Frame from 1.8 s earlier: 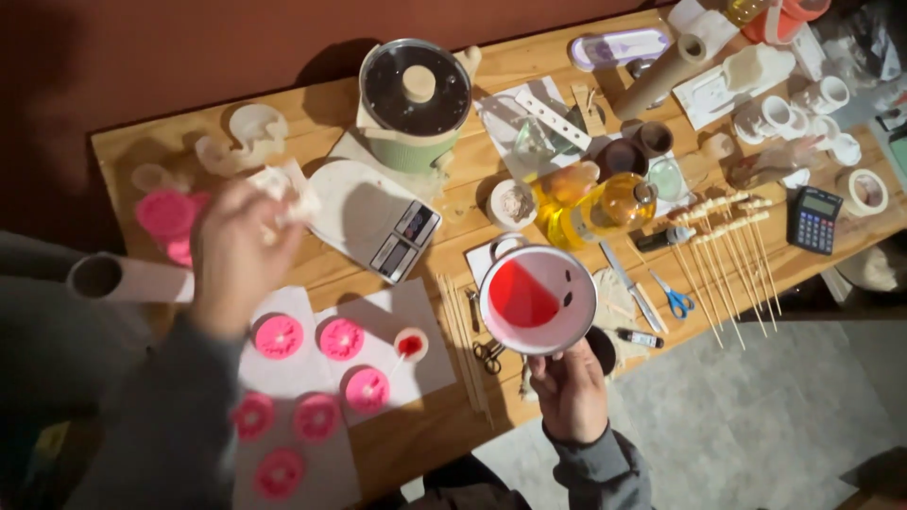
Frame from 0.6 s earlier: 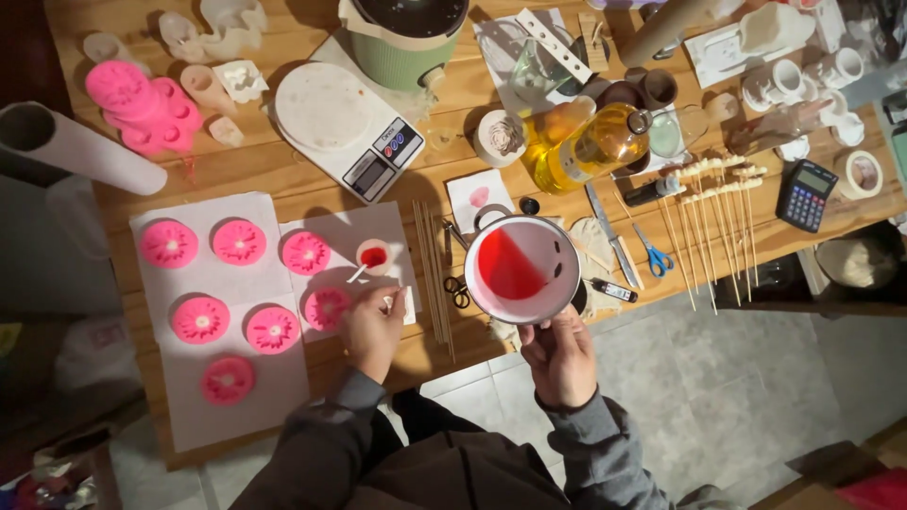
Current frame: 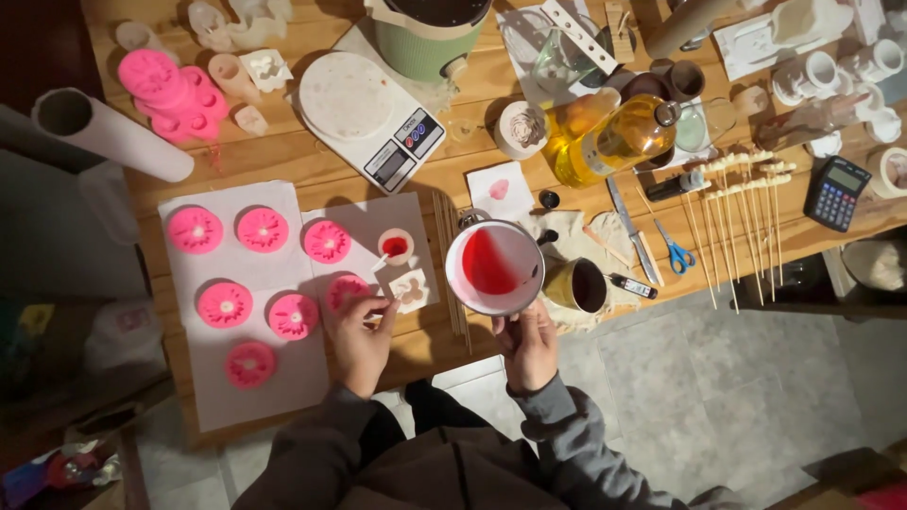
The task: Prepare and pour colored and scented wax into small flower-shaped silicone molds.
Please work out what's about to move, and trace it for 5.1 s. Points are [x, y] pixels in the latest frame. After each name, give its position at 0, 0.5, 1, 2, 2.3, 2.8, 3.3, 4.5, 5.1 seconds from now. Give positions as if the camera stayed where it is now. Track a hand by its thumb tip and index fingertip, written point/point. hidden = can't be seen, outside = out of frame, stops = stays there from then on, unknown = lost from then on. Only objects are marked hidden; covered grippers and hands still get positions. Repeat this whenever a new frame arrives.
white enamel mug with floral print: [495, 266] [456, 273] [440, 276] [460, 257] [441, 238] [424, 229] [424, 226] stops
small square white silicone flower mold: [410, 292] [383, 284] [385, 285] [392, 303] stops
left hand: [402, 305]/[392, 305] [380, 304]/[371, 303] [382, 304]/[373, 301] [356, 338]/[345, 330] [325, 335]/[314, 328] [313, 348]/[302, 342] stops
right hand: [531, 299]/[520, 317] [489, 312]/[468, 320] [467, 310]/[447, 311] [499, 298]/[473, 302] [480, 277]/[458, 291] [460, 268]/[439, 279] [460, 266]/[439, 270] [456, 262]/[437, 274] [461, 262]/[439, 261]

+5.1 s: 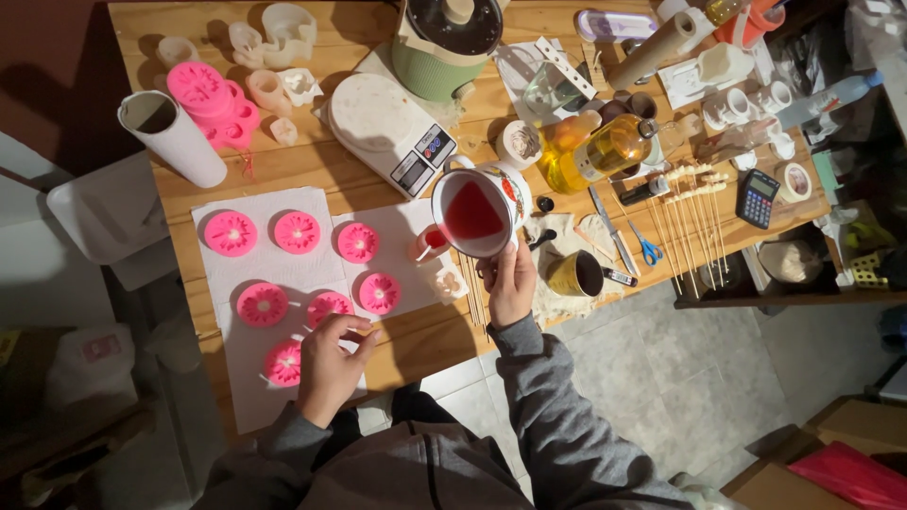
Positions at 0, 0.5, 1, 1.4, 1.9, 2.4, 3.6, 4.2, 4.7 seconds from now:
left hand: [379, 334]/[369, 329] [380, 335]/[369, 330] [380, 335]/[369, 330] [380, 334]/[369, 330] [382, 333]/[370, 327] [427, 297]/[403, 300] [432, 380]/[419, 372] stops

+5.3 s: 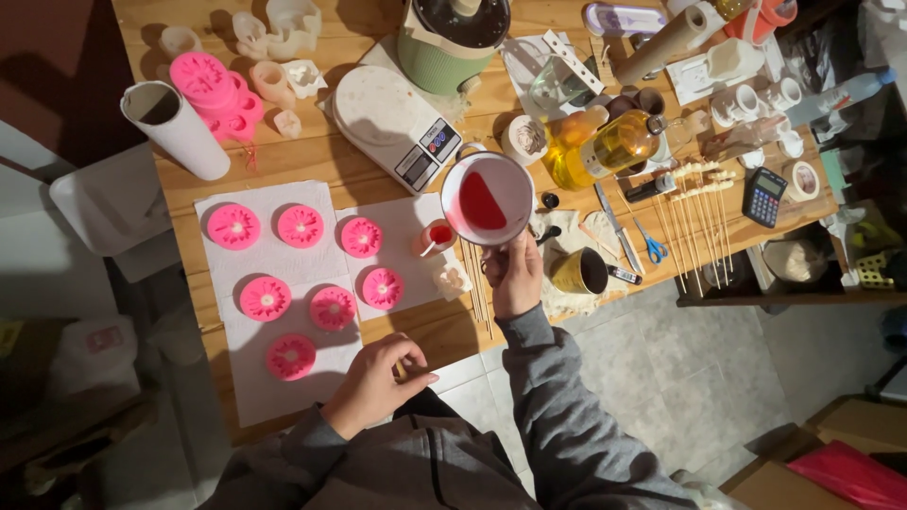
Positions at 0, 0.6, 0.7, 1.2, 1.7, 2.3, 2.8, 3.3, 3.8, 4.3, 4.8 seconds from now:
white enamel mug with floral print: [488, 198] [533, 227] [536, 236] [542, 257] [545, 258] [541, 256] [537, 254] [520, 256] [505, 257] [499, 255] [497, 253]
left hand: [430, 378]/[417, 369] [430, 383]/[417, 375] [429, 383]/[418, 372] [427, 281]/[404, 236] [437, 256]/[423, 205] [447, 242]/[430, 201] [448, 238]/[432, 200] [447, 247]/[432, 202] [431, 276]/[407, 240] [426, 300]/[405, 272] [427, 304]/[407, 277]
right hand: [522, 230]/[506, 245] [552, 264]/[539, 263] [553, 274]/[540, 273] [568, 293]/[551, 305] [571, 292]/[554, 304] [569, 290]/[553, 302] [565, 287]/[549, 300] [549, 290]/[530, 296] [528, 289]/[509, 293] [520, 288]/[501, 291] [516, 287]/[499, 290]

